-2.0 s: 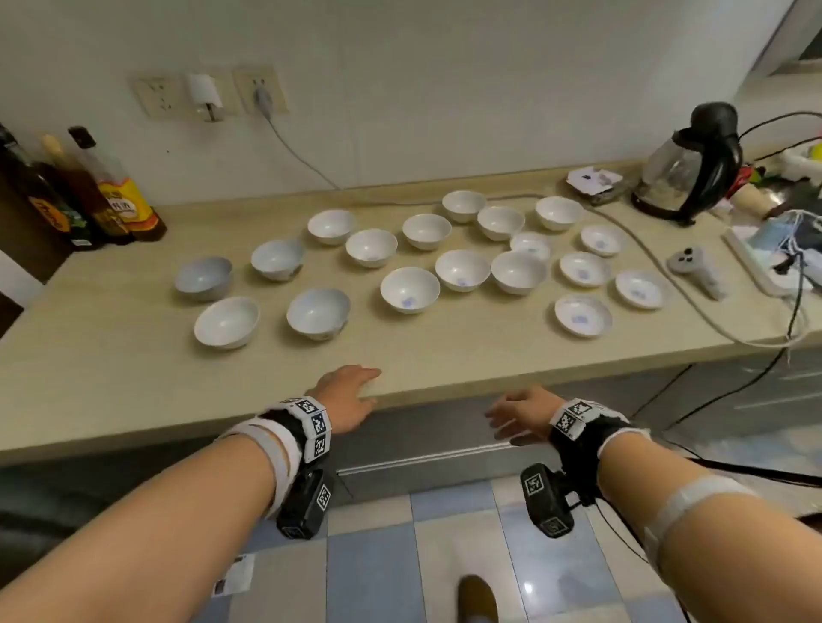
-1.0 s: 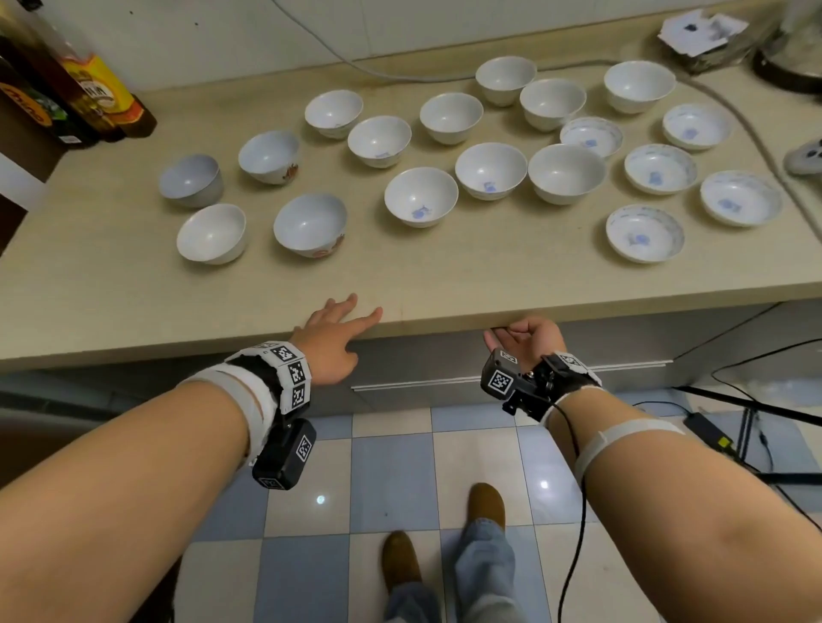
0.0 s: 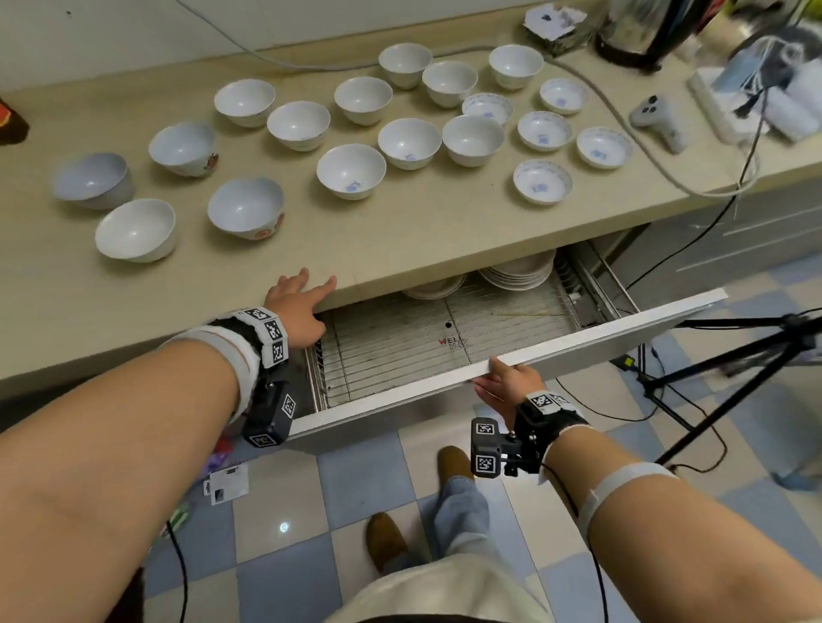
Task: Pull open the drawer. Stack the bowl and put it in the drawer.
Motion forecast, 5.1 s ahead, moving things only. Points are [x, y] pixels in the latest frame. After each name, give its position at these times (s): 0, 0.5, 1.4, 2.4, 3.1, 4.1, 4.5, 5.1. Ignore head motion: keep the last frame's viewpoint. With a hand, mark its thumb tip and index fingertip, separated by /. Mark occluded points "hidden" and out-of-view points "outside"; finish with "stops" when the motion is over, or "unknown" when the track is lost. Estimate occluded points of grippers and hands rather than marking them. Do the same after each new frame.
white drawer with wire rack: [469, 353] [461, 362] [423, 339] stops
pale blue bowl with red flowers: [245, 208] [245, 208] [250, 209] [301, 110] [291, 117] [307, 195] [318, 202] hidden
white bowl with blue motif: [298, 125] [298, 125] [298, 125] [298, 125] [295, 138] [301, 191] hidden hidden
white bowl with blue motif: [351, 171] [351, 171] [352, 169] [409, 132] [410, 138] [300, 155] [308, 160] [294, 209]
white bowl with blue motif: [410, 143] [410, 143] [410, 143] [410, 143] [401, 161] [302, 185] hidden hidden
left hand: [314, 326]/[331, 275] [320, 328]/[332, 280] [239, 225]/[225, 236] [275, 112]/[272, 113] [278, 126]/[280, 122] [261, 133]/[280, 161] [280, 172]/[283, 159] [238, 199]/[255, 218]
right hand: [488, 361]/[489, 369] [499, 380]/[490, 384] [360, 177]/[369, 186] [425, 138]/[431, 136] [422, 151]/[437, 150] [329, 154]/[324, 143] [326, 158]/[334, 158] [326, 217]/[297, 212]

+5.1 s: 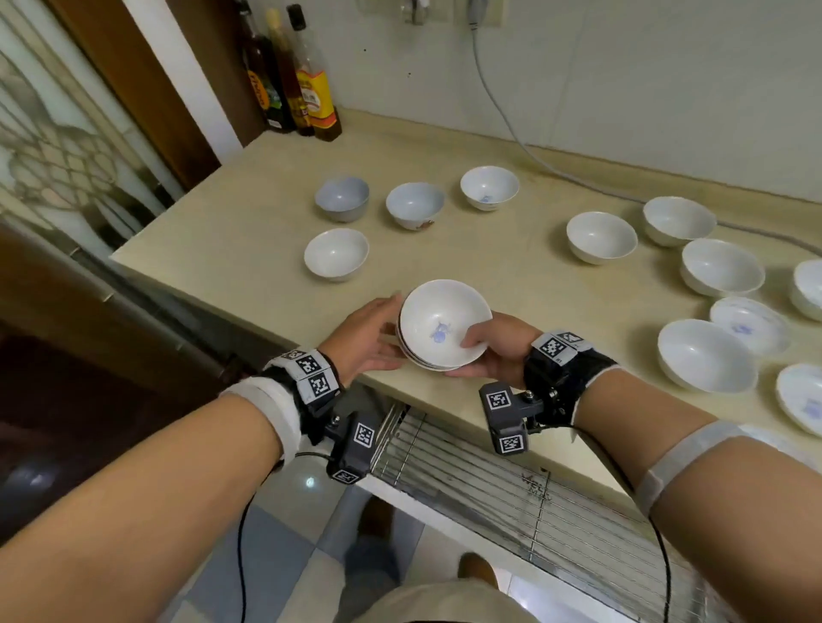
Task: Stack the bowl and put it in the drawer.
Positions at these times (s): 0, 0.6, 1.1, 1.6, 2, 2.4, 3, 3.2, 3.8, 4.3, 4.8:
pale blue bowl with red flowers: [415, 204] [415, 204] [415, 204] [415, 204] [415, 204] [415, 204] [415, 204] [415, 204] [415, 204] [411, 202] [449, 164]
plain white bowl: [337, 254] [337, 254] [337, 254] [337, 254] [337, 254] [337, 254] [337, 254] [337, 254] [343, 256] [335, 188] [347, 193]
white bowl with blue motif: [444, 324] [402, 455] [414, 470] [408, 485] [399, 477] [412, 482] stops
left hand: [401, 296]/[408, 311] [348, 448]/[339, 467] [330, 483]/[331, 494] [321, 500]/[322, 509] [321, 499]/[323, 508] [328, 494]/[303, 498] [288, 364]/[289, 371] [296, 307]/[295, 312] [308, 258]/[323, 243] [302, 183]/[315, 174] [319, 188]/[332, 174]
right hand: [466, 349]/[449, 323] [424, 473]/[396, 444] [436, 489]/[423, 468] [426, 498]/[422, 471] [405, 488]/[412, 470] [404, 474]/[416, 459] [366, 379]/[359, 378] [379, 341]/[371, 338] [382, 266]/[384, 270] [393, 206]/[413, 212] [437, 179]/[458, 172]

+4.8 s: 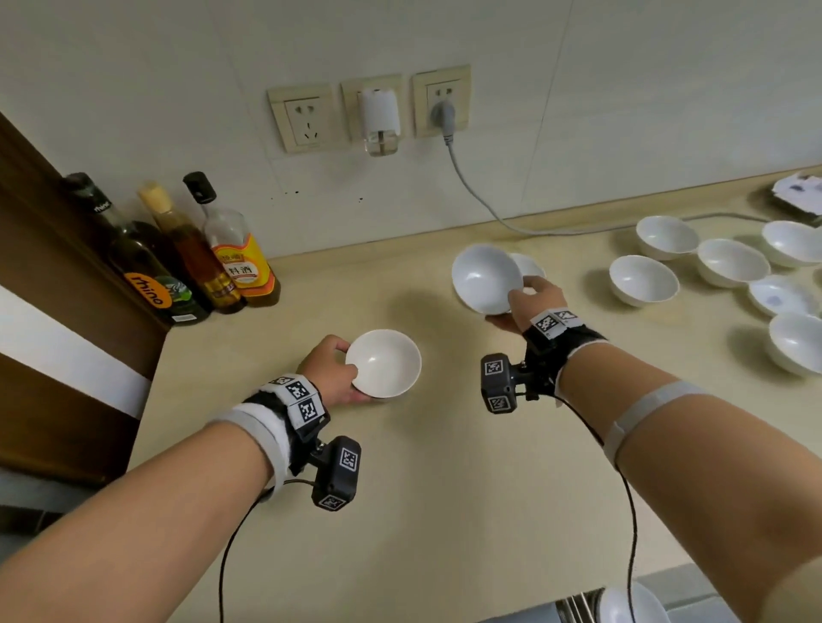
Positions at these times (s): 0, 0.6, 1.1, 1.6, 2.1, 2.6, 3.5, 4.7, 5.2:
grey-blue bowl: hidden hidden [502, 272] [511, 293] [511, 298] [572, 355] hidden hidden hidden
pale blue bowl with red flowers: [487, 279] [515, 267] [522, 283] [514, 296] [512, 301] [573, 362] hidden hidden hidden
plain white bowl: [383, 364] [411, 329] [504, 241] [517, 262] [518, 268] [583, 315] outside [707, 578] [681, 600]
white bowl with blue motif: [529, 266] [529, 266] [529, 266] [529, 266] [513, 303] hidden hidden hidden hidden
left hand: [355, 380]/[356, 354] [386, 345]/[390, 319] [481, 259]/[481, 233] [496, 267]/[496, 251] [495, 274]/[500, 268] [551, 321]/[554, 302] outside outside outside
right hand: [512, 305]/[513, 286] [525, 290]/[532, 272] [541, 283]/[541, 272] [558, 250]/[540, 273] [534, 280]/[536, 278] [607, 345]/[611, 335] outside [748, 590]/[704, 561] [717, 619]/[671, 578]

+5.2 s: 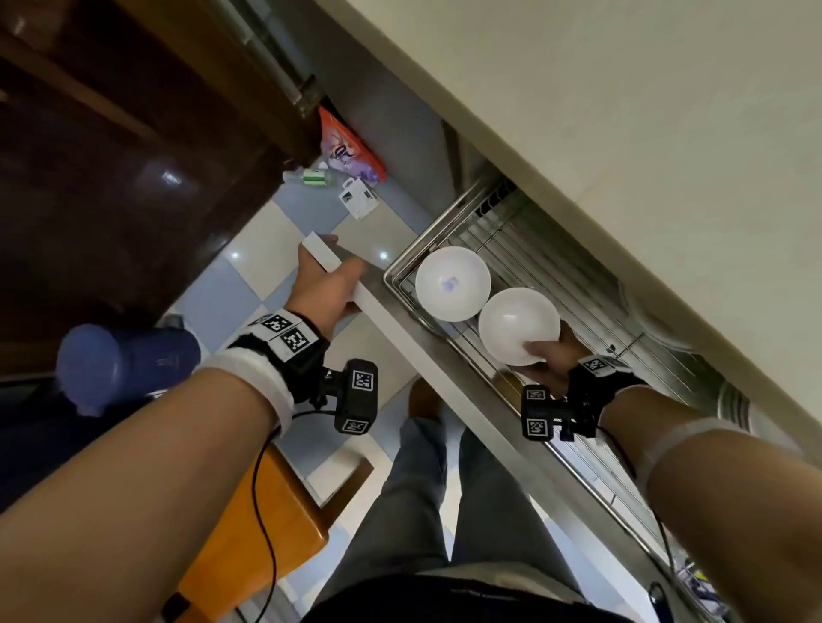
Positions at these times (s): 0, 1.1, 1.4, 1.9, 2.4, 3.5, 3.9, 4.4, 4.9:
left hand: [360, 265]/[340, 240] [518, 209]/[493, 208] outside outside outside outside outside unknown
right hand: [520, 352]/[536, 321] [698, 385]/[672, 356] outside outside outside outside outside unknown

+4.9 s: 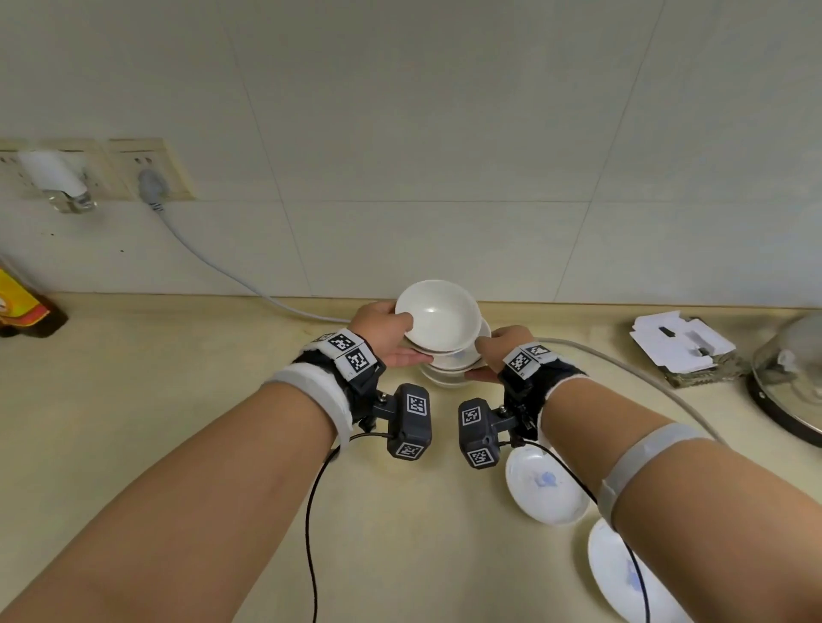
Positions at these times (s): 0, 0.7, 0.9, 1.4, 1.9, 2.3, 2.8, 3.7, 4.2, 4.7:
plain white bowl: [441, 352] [455, 366] [454, 370] [450, 392] [395, 533] outside outside hidden hidden hidden
plain white bowl: [446, 379] [446, 379] [454, 384] [451, 401] [397, 543] outside hidden hidden hidden hidden
white bowl with blue motif: [460, 358] [456, 372] [454, 375] [450, 396] hidden hidden hidden hidden hidden hidden
plain white bowl: [438, 316] [453, 335] [452, 336] [450, 351] [382, 461] outside outside outside outside outside
left hand: [412, 331]/[416, 310] [427, 342]/[433, 332] [423, 343]/[431, 334] [424, 366]/[427, 334] [342, 509]/[345, 439] outside outside outside outside outside
right hand: [473, 348]/[472, 351] [496, 343]/[483, 341] [481, 335]/[478, 341] [464, 374]/[477, 350] [409, 486]/[403, 454] outside outside outside outside outside

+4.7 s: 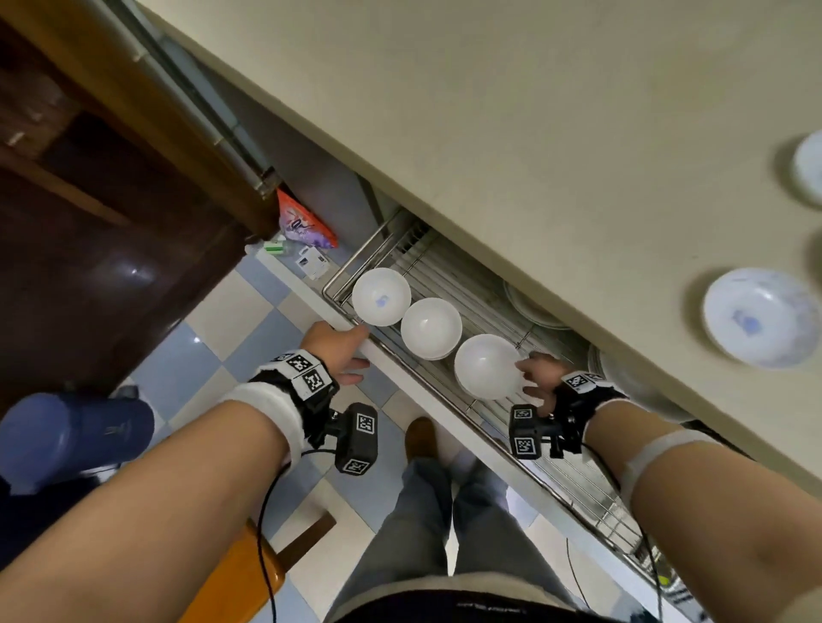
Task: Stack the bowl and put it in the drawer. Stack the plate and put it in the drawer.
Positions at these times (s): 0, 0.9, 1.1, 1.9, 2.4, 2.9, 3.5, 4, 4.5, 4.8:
small blue-patterned plate: [810, 167] [810, 167] [810, 167] [819, 187] outside outside hidden hidden hidden hidden
small blue-patterned plate: [760, 317] [760, 317] [743, 313] outside outside outside outside outside outside [690, 237]
left hand: [375, 323]/[363, 339] [696, 305]/[687, 298] [737, 308]/[709, 290] outside [816, 164]/outside outside outside outside outside [624, 199]/[632, 214]
right hand: [513, 367]/[518, 359] outside outside outside outside outside outside outside outside [758, 283]/[723, 253]

